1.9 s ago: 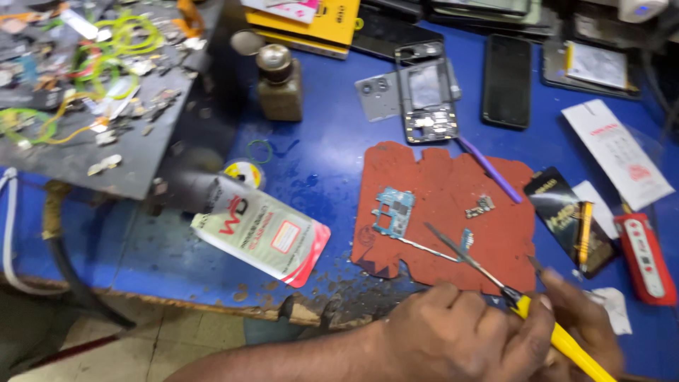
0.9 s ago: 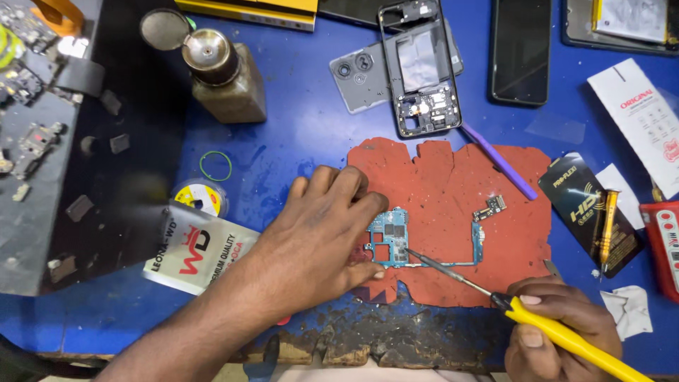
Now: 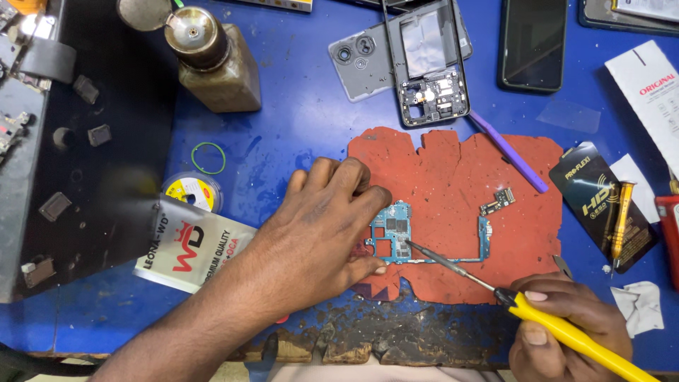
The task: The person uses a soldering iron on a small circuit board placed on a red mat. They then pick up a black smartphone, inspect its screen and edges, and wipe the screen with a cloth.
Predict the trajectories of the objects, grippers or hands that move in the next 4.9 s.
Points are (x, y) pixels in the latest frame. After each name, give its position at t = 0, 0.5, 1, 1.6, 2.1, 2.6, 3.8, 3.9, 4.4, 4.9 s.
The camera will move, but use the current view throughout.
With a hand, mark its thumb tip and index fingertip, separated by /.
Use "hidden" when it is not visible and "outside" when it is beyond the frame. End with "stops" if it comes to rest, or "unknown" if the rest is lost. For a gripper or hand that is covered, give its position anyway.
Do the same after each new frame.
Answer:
right hand: (533, 316)/(543, 293) (530, 312)/(542, 291) (530, 310)/(539, 292) (526, 313)/(535, 293) (522, 314)/(533, 293) (522, 315)/(532, 294) (529, 320)/(535, 298) (527, 319)/(534, 299) (524, 322)/(531, 301) (525, 329)/(529, 305)

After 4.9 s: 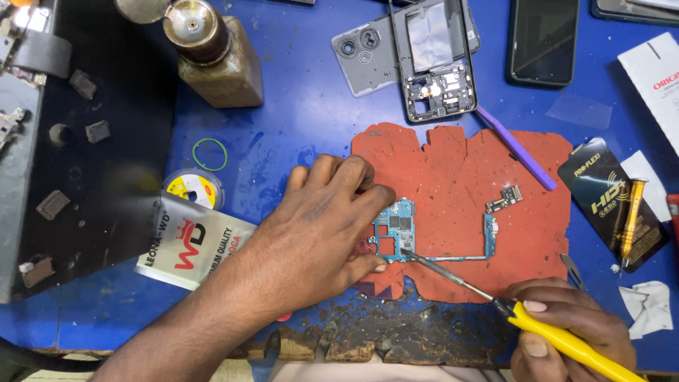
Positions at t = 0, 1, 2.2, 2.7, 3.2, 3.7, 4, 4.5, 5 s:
right hand: (530, 327)/(534, 303) (539, 318)/(545, 302) (532, 313)/(545, 292) (530, 315)/(542, 293) (531, 316)/(544, 293) (532, 312)/(542, 295) (534, 314)/(544, 295) (531, 315)/(541, 294) (540, 319)/(548, 297)

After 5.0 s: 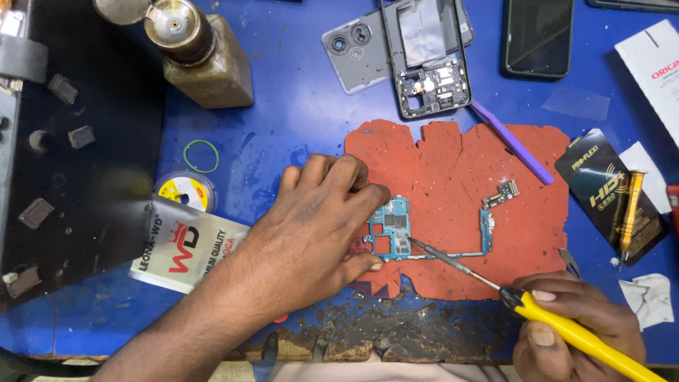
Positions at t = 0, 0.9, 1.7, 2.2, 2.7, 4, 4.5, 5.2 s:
yellow soldering iron: (528, 307) (531, 314) (529, 320) (526, 322) (528, 320) (521, 304) (519, 300) (509, 302)
right hand: (540, 314)/(548, 291) (540, 320)/(546, 300) (538, 324)/(541, 306) (535, 326)/(537, 309) (533, 324)/(538, 307) (532, 312)/(541, 288) (526, 309)/(535, 293) (520, 313)/(535, 288)

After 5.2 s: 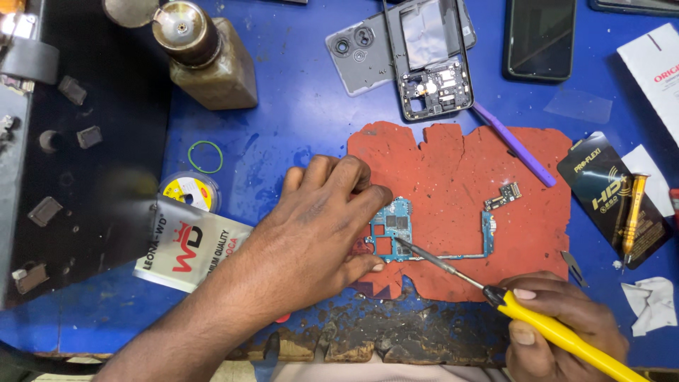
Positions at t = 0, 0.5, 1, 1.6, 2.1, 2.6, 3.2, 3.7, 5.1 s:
yellow soldering iron: (511, 305) (518, 302) (518, 298) (519, 297) (513, 298) (507, 295) (513, 292) (500, 287) (496, 276)
right hand: (522, 316)/(538, 290) (527, 308)/(541, 292) (527, 304)/(540, 293) (529, 302)/(538, 285) (520, 305)/(535, 285) (515, 300)/(532, 285) (524, 297)/(542, 282) (505, 293)/(524, 278) (493, 286)/(516, 265)

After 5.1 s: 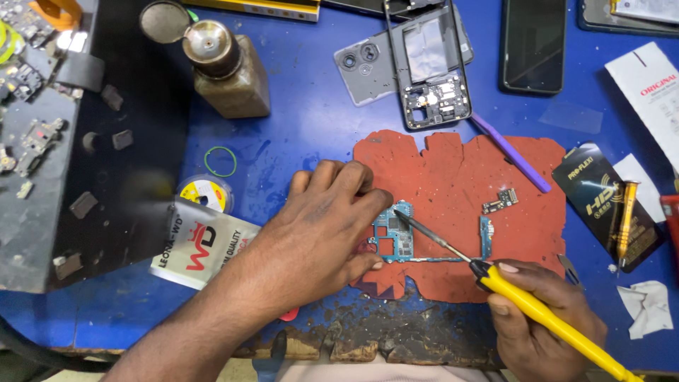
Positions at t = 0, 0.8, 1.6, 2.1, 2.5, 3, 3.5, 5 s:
yellow soldering iron: (496, 281) (499, 280) (504, 289) (515, 301) stops
right hand: (494, 292)/(516, 271) (498, 290)/(517, 271) (505, 296)/(526, 279) (519, 304)/(536, 289) stops

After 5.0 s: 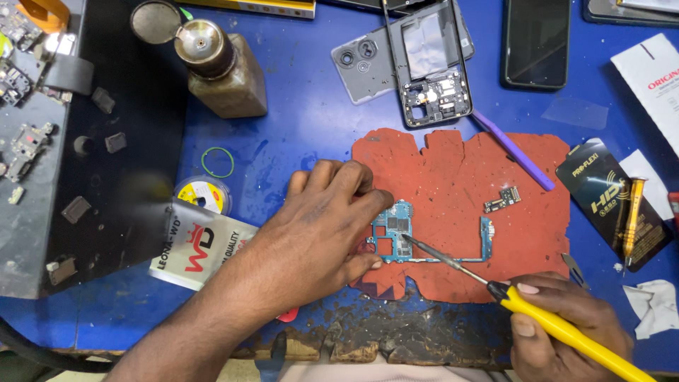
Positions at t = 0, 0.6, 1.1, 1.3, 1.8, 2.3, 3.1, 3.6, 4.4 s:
yellow soldering iron: (516, 300) (524, 308) (520, 310) (522, 310) (526, 314) (532, 317) (531, 320) (531, 323) (524, 322)
right hand: (526, 306)/(542, 288) (534, 312)/(552, 295) (530, 315)/(546, 297) (532, 315)/(547, 297) (535, 318)/(546, 300) (535, 322)/(545, 302) (539, 324)/(544, 307) (535, 332)/(538, 310) (530, 333)/(530, 308)

